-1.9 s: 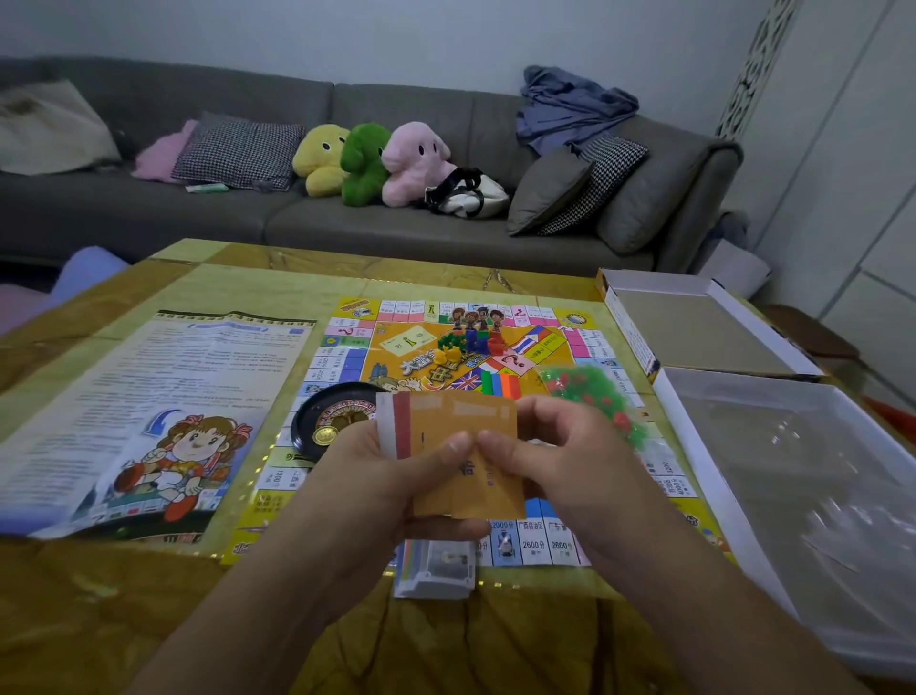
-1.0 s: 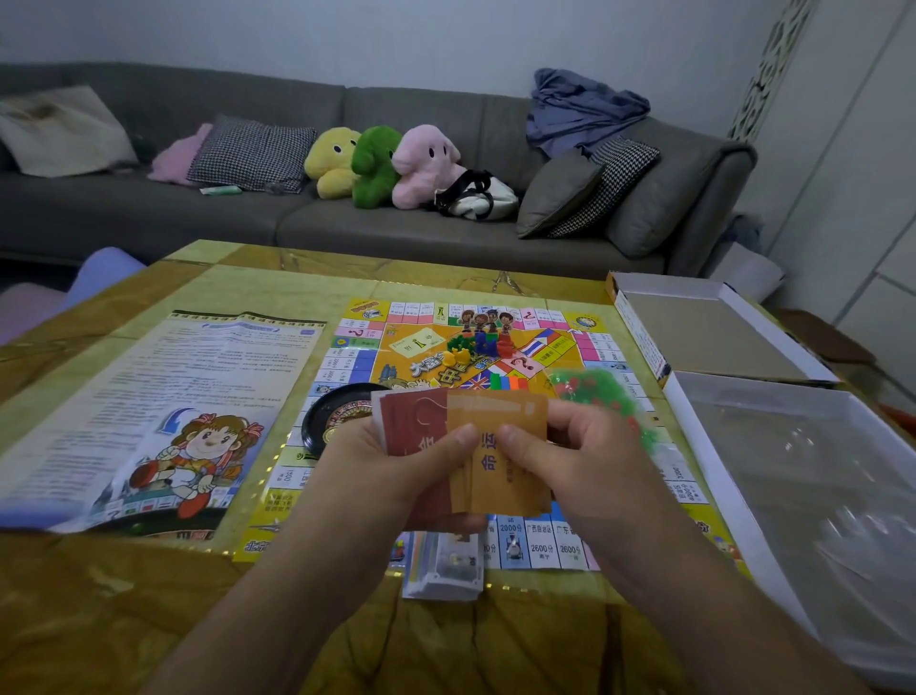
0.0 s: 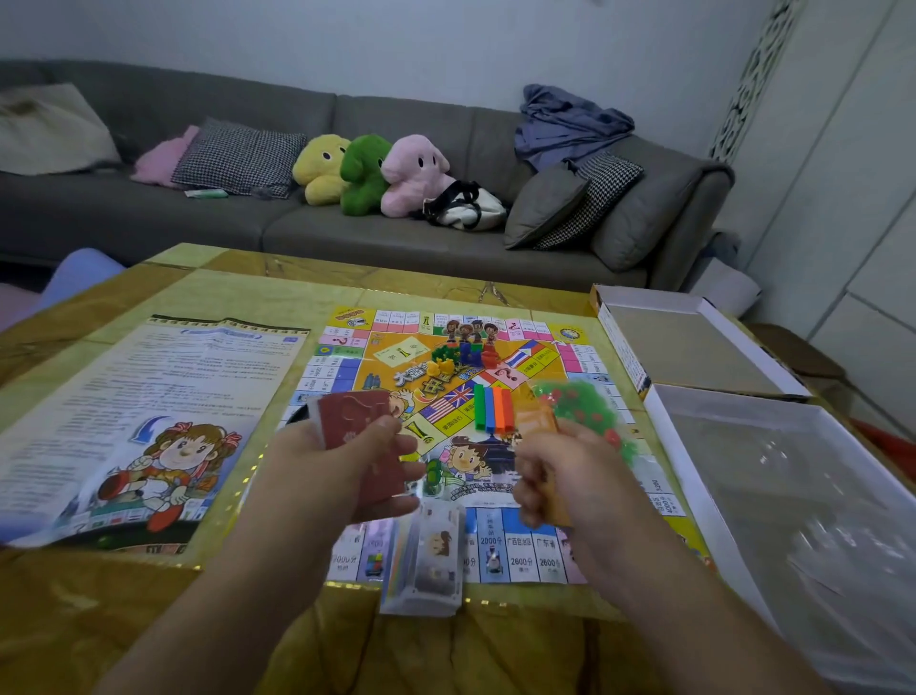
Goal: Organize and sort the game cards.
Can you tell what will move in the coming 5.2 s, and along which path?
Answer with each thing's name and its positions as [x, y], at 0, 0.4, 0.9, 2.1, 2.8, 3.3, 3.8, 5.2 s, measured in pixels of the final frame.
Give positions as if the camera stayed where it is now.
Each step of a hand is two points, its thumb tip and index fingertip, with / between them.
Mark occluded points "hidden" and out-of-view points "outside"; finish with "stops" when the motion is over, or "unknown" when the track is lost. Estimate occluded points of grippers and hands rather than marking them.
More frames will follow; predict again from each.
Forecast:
orange card stack: [541, 451] [506, 441] [394, 377] [387, 395] stops
dark red card stack: [361, 441] [336, 432] [316, 414] [450, 450] [494, 430] [502, 426] [506, 435] [407, 431]
white card stack: [315, 421] [291, 410] [267, 390] [411, 440] [426, 432] [414, 425] [436, 438] [301, 373]
left hand: [392, 422]/[390, 418] [370, 412]/[365, 420] [343, 391]/[341, 399] [485, 429]/[485, 438] [447, 426]/[462, 413] [450, 439]/[436, 415] [451, 447]/[469, 423] [314, 376]/[303, 358]
right hand: [517, 458]/[530, 455] [481, 453]/[505, 462] [403, 398]/[413, 388] [421, 509]/[422, 383] [496, 427]/[494, 405] [505, 420]/[502, 400] [487, 427]/[488, 418] [426, 448]/[435, 440]

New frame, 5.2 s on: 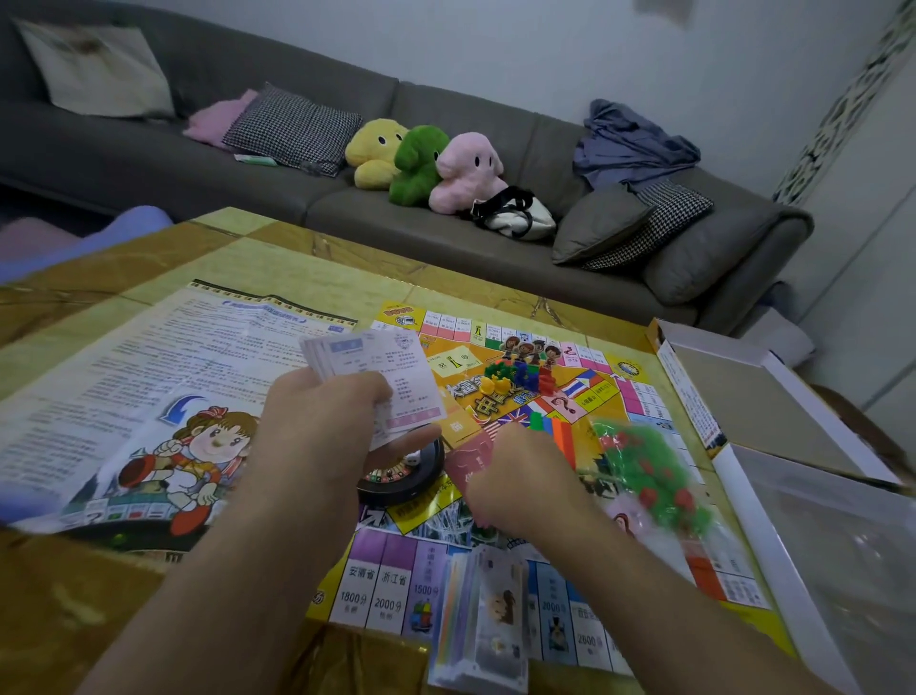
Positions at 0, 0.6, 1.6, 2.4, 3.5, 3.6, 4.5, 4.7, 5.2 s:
dark red card stack: [471, 461] hidden hidden [490, 487] stops
white card stack: [379, 384] [494, 451] [536, 492] [611, 524] [571, 523] stops
mixed play money stack: [482, 619] [482, 619] [482, 619] [482, 619] [482, 619] [475, 635] [477, 678] [483, 674] [493, 604]
left hand: [390, 389]/[384, 368] [498, 472]/[519, 447] [546, 491]/[547, 478] [467, 473]/[473, 455] [444, 473]/[465, 486] [439, 490]/[455, 505] [404, 598]/[420, 589] [436, 585]/[450, 578] [571, 580]/[558, 608]
right hand: [487, 483]/[504, 479] [497, 470]/[469, 432] [544, 501]/[567, 414] [639, 529]/[617, 507] [494, 612]/[506, 593] [487, 620]/[495, 601] [487, 679]/[483, 602] [490, 678]/[496, 586] [503, 633]/[506, 466]

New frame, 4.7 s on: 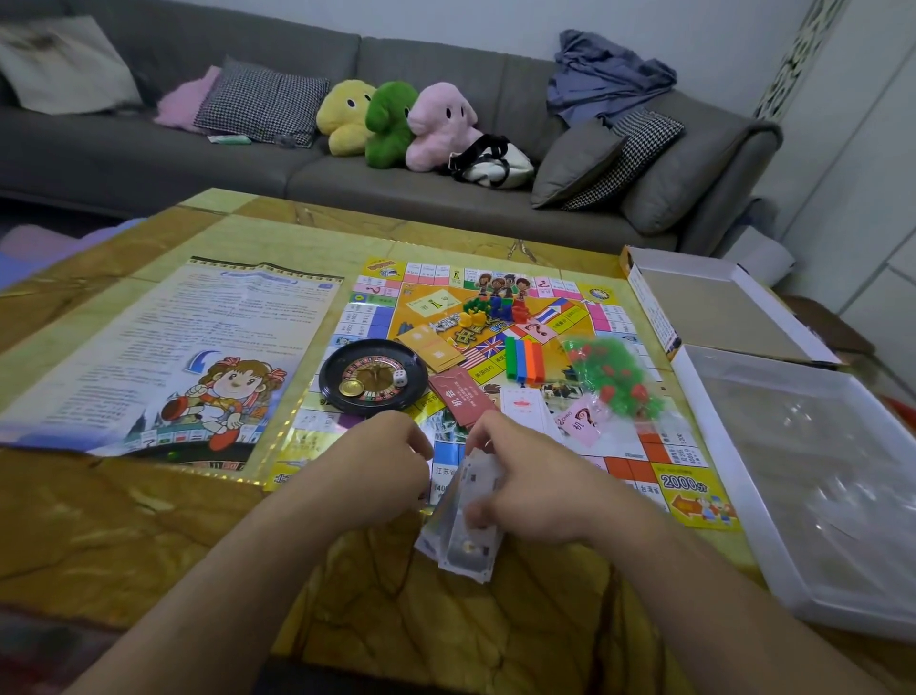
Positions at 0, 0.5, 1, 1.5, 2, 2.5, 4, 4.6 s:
mixed play money stack: [464, 519] [457, 456] [470, 470] [524, 452] [566, 455] [579, 460] [564, 455] [577, 463]
gray play money notes: hidden hidden hidden hidden hidden [685, 461] [736, 499] [745, 544]
left hand: [421, 461]/[434, 458] [509, 426]/[505, 452] [517, 458]/[531, 454] [556, 448]/[582, 446] [612, 452]/[606, 433] [645, 469]/[616, 438] [595, 459]/[573, 434] [611, 466]/[593, 446]
right hand: [466, 517]/[467, 455] [461, 467]/[457, 354] [424, 531]/[440, 382] [511, 490]/[534, 361] [609, 444]/[608, 441] [652, 451]/[641, 446] [734, 501]/[736, 498] [742, 567]/[741, 548]

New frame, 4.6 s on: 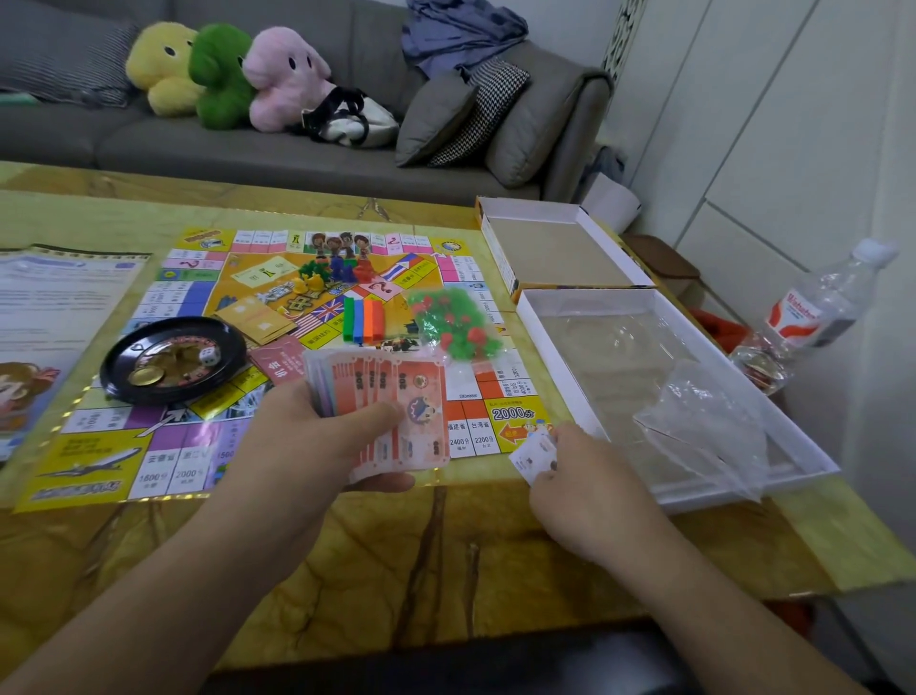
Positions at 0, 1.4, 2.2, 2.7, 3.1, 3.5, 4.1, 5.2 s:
mixed play money stack: [379, 411] [395, 435] [386, 431] [335, 408] [338, 405] [331, 402] [342, 404] [369, 415]
gray play money notes: [535, 456] hidden hidden hidden [565, 484] stops
pink-red play money notes: hidden [442, 430] [446, 426] [472, 422] [434, 492] [372, 498] [382, 529] [382, 529]
left hand: [400, 408]/[387, 391] [420, 425]/[418, 411] [412, 420]/[410, 399] [366, 404]/[351, 391] [364, 401]/[351, 388] [356, 397]/[344, 379] [370, 396]/[357, 380] [394, 409]/[392, 388]
right hand: [547, 478]/[546, 461] [444, 415]/[441, 415] [451, 406]/[441, 398] [468, 412]/[459, 405] [445, 459]/[443, 485] [372, 500]/[384, 473] [399, 466]/[414, 446] [432, 392]/[419, 381]

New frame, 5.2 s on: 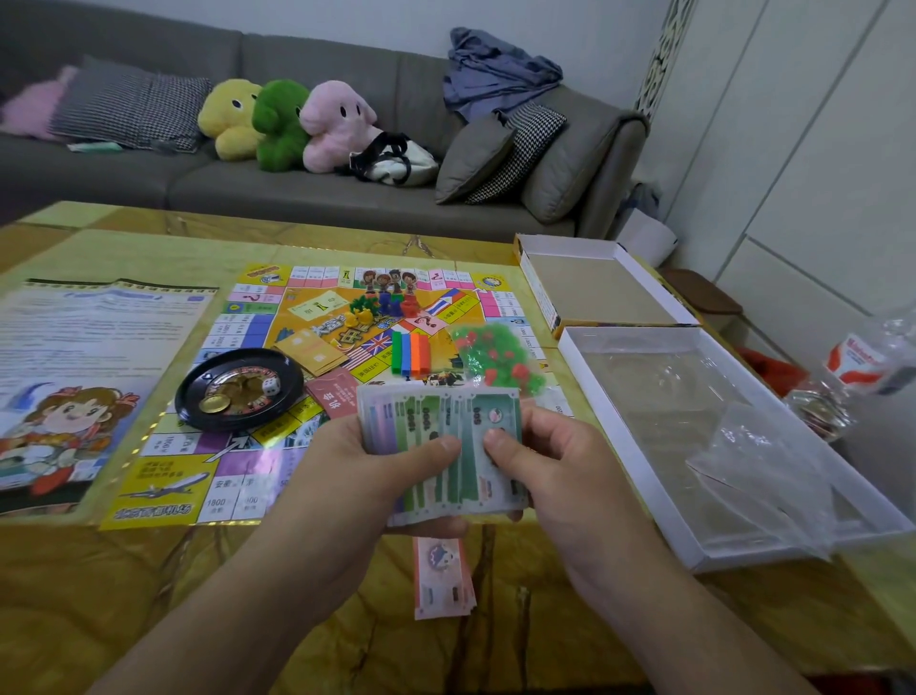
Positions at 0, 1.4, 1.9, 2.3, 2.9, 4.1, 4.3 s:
mixed play money stack: [429, 453] [310, 410] [310, 406] [323, 413] [388, 442] [417, 448] [414, 447]
teal play money notes: [492, 449] [335, 557] [321, 566] [344, 572] [360, 570] stops
green play money notes: hidden hidden hidden hidden [398, 443] [453, 441] [458, 438]
left hand: [456, 449]/[452, 427] [344, 394]/[334, 382] [343, 392]/[329, 382] [357, 398]/[346, 388] [424, 434]/[427, 429] [439, 454]/[438, 425] [442, 448]/[439, 423]
right hand: [489, 432]/[476, 421] [353, 537]/[359, 524] [349, 565]/[320, 480] [344, 607]/[325, 525] [450, 450]/[453, 427] [465, 441]/[452, 428] [470, 435]/[456, 419]

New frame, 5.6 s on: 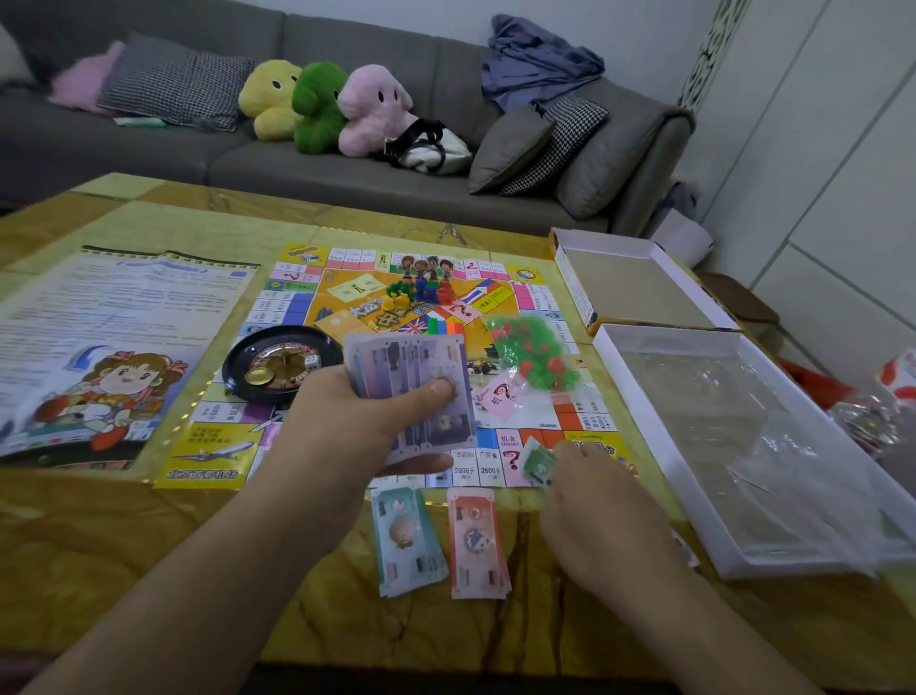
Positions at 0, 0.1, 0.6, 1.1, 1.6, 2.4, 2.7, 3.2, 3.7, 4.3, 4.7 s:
mixed play money stack: [411, 393] [391, 380] [324, 367] [314, 363] [321, 369] [408, 395] [430, 397] [424, 404] [429, 401] stops
green play money notes: [538, 463] [527, 464] [327, 536] [329, 538] [331, 542] [340, 556] stops
left hand: [450, 388]/[437, 374] [429, 373]/[417, 359] [361, 357]/[355, 341] [348, 352]/[341, 337] [358, 360]/[347, 346] [427, 384]/[444, 377] [439, 405]/[453, 379] [449, 409]/[448, 386] [441, 407]/[440, 376] [440, 390]/[444, 378] [450, 411]/[447, 389]
right hand: [560, 482]/[551, 480] [539, 457]/[538, 487] [344, 510]/[349, 474] [353, 545]/[322, 473] [340, 577]/[327, 531] [454, 385]/[456, 385] [481, 387]/[482, 388] [466, 390]/[457, 388] [490, 388]/[474, 375] [479, 389]/[475, 392] [479, 386]/[472, 390]

